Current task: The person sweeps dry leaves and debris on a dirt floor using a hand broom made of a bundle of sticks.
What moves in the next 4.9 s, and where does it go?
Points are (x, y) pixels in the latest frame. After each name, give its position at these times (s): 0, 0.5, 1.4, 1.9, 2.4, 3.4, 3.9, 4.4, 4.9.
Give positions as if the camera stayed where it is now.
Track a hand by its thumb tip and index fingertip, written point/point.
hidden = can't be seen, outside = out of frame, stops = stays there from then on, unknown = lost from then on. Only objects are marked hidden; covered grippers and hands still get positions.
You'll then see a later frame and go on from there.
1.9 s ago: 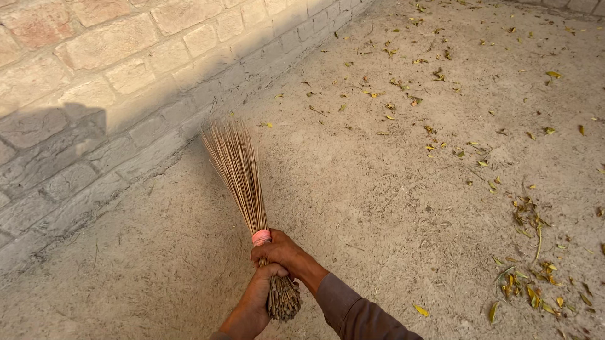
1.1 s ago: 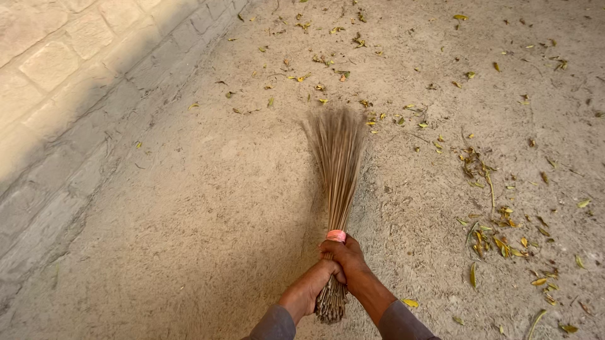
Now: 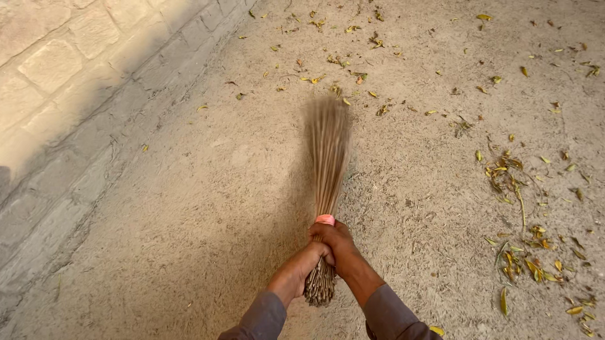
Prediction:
stick hand broom with pink band: (326, 200) (311, 200) (323, 208) (385, 220) (268, 208) (291, 210) (281, 223) (184, 237) (282, 233)
left hand: (328, 255)/(331, 261) (332, 261)/(336, 266) (340, 274)/(346, 280) (360, 266)/(360, 270) (313, 251)/(320, 254) (298, 265)/(303, 272) (273, 273)/(276, 283) (214, 282)/(228, 283) (253, 280)/(255, 289)
right hand: (313, 228)/(315, 227) (306, 234)/(308, 225) (317, 241)/(321, 235) (358, 238)/(360, 238) (279, 244)/(281, 236) (280, 239)/(286, 232) (267, 251)/(276, 248) (186, 267)/(196, 256) (255, 256)/(264, 256)

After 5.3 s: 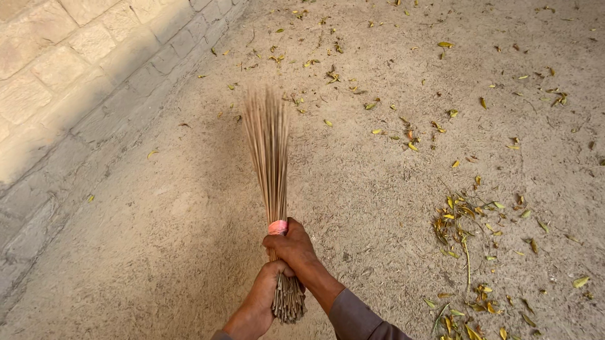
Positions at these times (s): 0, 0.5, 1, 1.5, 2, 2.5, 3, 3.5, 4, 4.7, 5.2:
stick hand broom with pink band: (276, 206) (270, 223) (392, 224) (210, 225) (336, 223) (236, 234) (314, 213) (231, 218) (311, 253) (182, 239) (270, 234)
left hand: (288, 271)/(295, 278) (303, 270)/(311, 272) (373, 284)/(374, 293) (247, 269)/(257, 271) (311, 269)/(310, 277) (255, 283)/(263, 289) (294, 265)/(295, 274) (260, 265)/(270, 265) (283, 305)/(284, 316) (202, 288)/(212, 292) (276, 287)/(279, 295)
right hand: (269, 235)/(274, 230) (276, 257)/(278, 251) (371, 247)/(374, 247) (217, 257)/(223, 247) (314, 240)/(317, 241) (234, 264)/(240, 257) (295, 232)/(302, 231) (236, 251)/(244, 243) (285, 276)/(293, 279) (177, 270)/(189, 261) (261, 259)/(264, 259)

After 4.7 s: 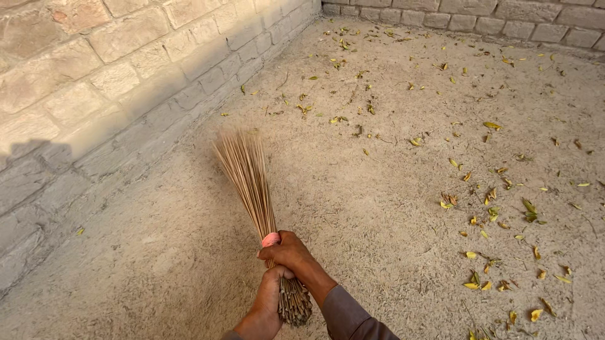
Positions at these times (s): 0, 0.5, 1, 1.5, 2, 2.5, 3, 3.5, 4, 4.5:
stick hand broom with pink band: (265, 223) (346, 224) (316, 207) (358, 199) (345, 200) (364, 208) (388, 190) (291, 186) (372, 195) (313, 173)
left hand: (288, 271)/(297, 277) (354, 278)/(358, 286) (327, 263)/(330, 270) (359, 246)/(359, 253) (335, 253)/(339, 261) (353, 251)/(354, 258) (377, 240)/(380, 249) (310, 233)/(318, 239) (351, 236)/(352, 246) (320, 225)/(325, 232)
right hand: (260, 252)/(268, 246) (338, 248)/(338, 249) (307, 236)/(315, 233) (345, 222)/(347, 224) (327, 222)/(332, 222) (349, 228)/(353, 228) (369, 207)/(377, 207) (286, 213)/(293, 208) (350, 212)/(359, 218) (302, 195)/(308, 193)

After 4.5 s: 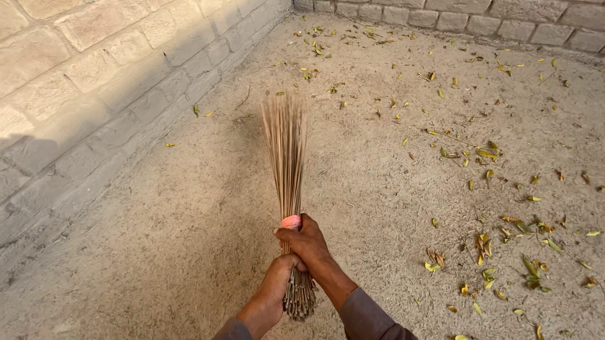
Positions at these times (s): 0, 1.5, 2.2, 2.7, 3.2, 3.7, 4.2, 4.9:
stick hand broom with pink band: (290, 205) (255, 187) (283, 175) (331, 173) (316, 195) (266, 176) (389, 179) (309, 154)
left hand: (299, 265)/(304, 271) (279, 224)/(286, 227) (299, 227)/(304, 233) (314, 214)/(314, 220) (316, 238)/(319, 245) (287, 229)/(293, 235) (359, 215)/(362, 224) (328, 202)/(334, 209)
right hand: (278, 231)/(286, 227) (251, 215)/(260, 210) (278, 195)/(284, 194) (311, 188)/(315, 192) (303, 213)/(306, 215) (260, 199)/(269, 197) (359, 194)/(367, 202) (305, 173)/(309, 173)

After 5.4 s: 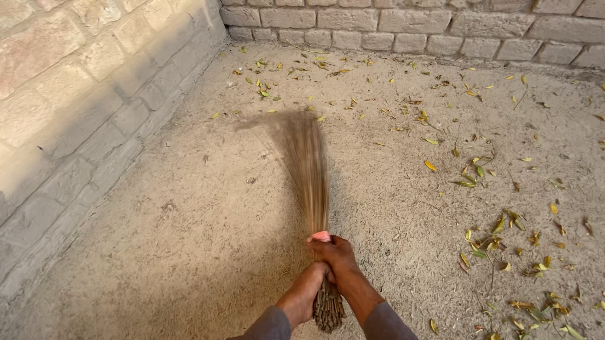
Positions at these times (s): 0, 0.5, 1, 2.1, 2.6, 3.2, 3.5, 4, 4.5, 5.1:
stick hand broom with pink band: (317, 218) (289, 201) (321, 197) (346, 187) (252, 210) (294, 193) (341, 174) (261, 170) (275, 132) (322, 147)
left hand: (331, 269)/(334, 277) (299, 264)/(304, 272) (308, 246)/(312, 254) (321, 233)/(321, 243) (291, 251)/(299, 251) (317, 232)/(323, 237) (328, 222)/(336, 234) (276, 203)/(287, 211) (272, 180)/(283, 188) (287, 182)/(290, 195)
right hand: (310, 240)/(316, 239) (276, 225)/(286, 222) (305, 214)/(311, 218) (324, 200)/(338, 205) (256, 239)/(261, 221) (294, 222)/(294, 210) (322, 200)/(330, 195) (262, 195)/(263, 188) (262, 160)/(270, 154) (288, 165)/(297, 166)

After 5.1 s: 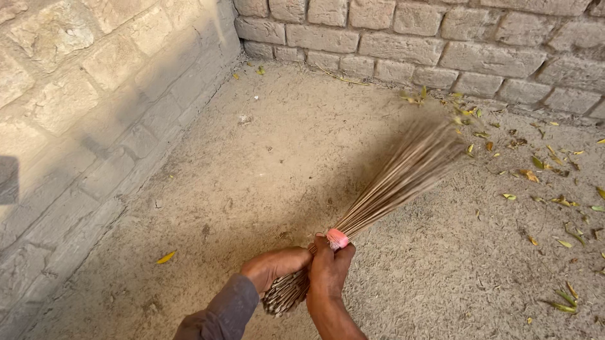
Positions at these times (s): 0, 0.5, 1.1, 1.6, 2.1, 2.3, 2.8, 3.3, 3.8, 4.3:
stick hand broom with pink band: (359, 217) (278, 169) (476, 247) (429, 257) (548, 284) (433, 255) (439, 241) (310, 176) (524, 250) (463, 261)
left hand: (315, 261)/(317, 272) (293, 202)/(301, 209) (437, 286)/(433, 300) (443, 314)/(455, 325) (510, 335)/outside (450, 317)/(462, 323) (423, 290)/(433, 304) (326, 204)/(337, 212) (489, 284)/(478, 289) (468, 318)/(480, 333)
right hand: (318, 240)/(327, 238) (277, 193)/(280, 189) (443, 262)/(443, 261) (433, 296)/(428, 282) (529, 306)/(531, 303) (440, 291)/(437, 274) (424, 267)/(425, 258) (308, 200)/(310, 195) (489, 263)/(483, 260) (464, 292)/(462, 278)

